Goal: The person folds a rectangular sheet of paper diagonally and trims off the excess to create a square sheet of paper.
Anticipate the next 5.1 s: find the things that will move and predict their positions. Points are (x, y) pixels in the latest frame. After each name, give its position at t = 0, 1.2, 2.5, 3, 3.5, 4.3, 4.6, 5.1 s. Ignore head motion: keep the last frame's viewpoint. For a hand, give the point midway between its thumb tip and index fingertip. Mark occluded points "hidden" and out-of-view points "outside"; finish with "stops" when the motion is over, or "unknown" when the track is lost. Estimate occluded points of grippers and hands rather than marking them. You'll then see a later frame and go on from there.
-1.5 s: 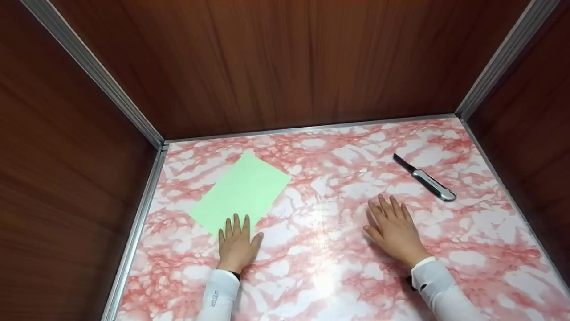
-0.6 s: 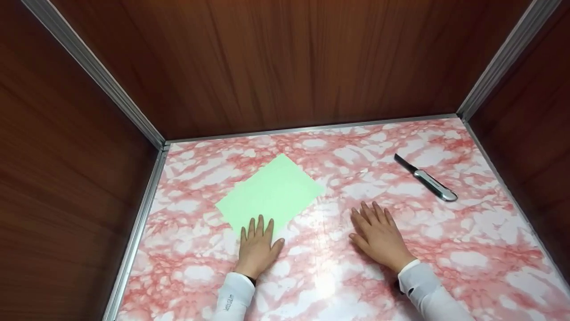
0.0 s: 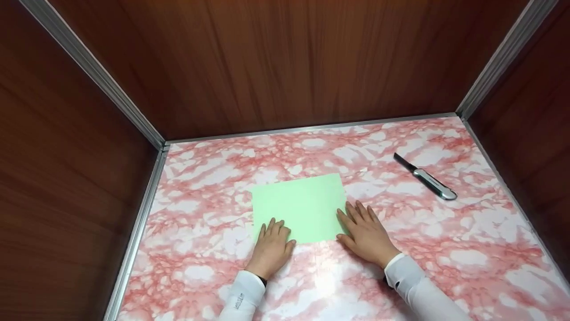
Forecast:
light green sheet of paper: (299, 210) (309, 217) (314, 220) stops
left hand: (297, 232) (313, 233) (319, 237) (328, 243) unknown
right hand: (342, 220) (343, 237) (344, 246) (345, 245) (344, 245) (344, 243) (345, 240) (347, 233)

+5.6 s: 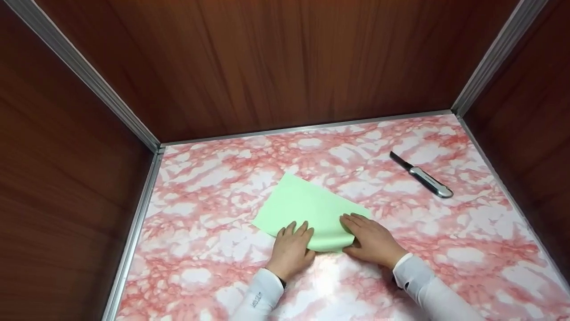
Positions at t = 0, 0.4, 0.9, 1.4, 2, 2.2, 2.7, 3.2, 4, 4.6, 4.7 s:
left hand: (316, 235) (316, 234) (317, 230) (307, 225) (301, 216) (304, 208) (316, 216) (321, 219) (322, 214) stops
right hand: (347, 229) (357, 224) (366, 217) stops

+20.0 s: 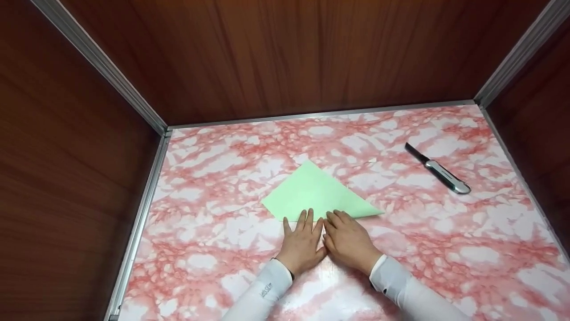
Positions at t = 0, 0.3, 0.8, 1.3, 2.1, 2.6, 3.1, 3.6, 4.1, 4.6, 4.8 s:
right hand: (329, 225) (329, 224) (336, 224) (341, 224) (373, 223) (389, 223) stops

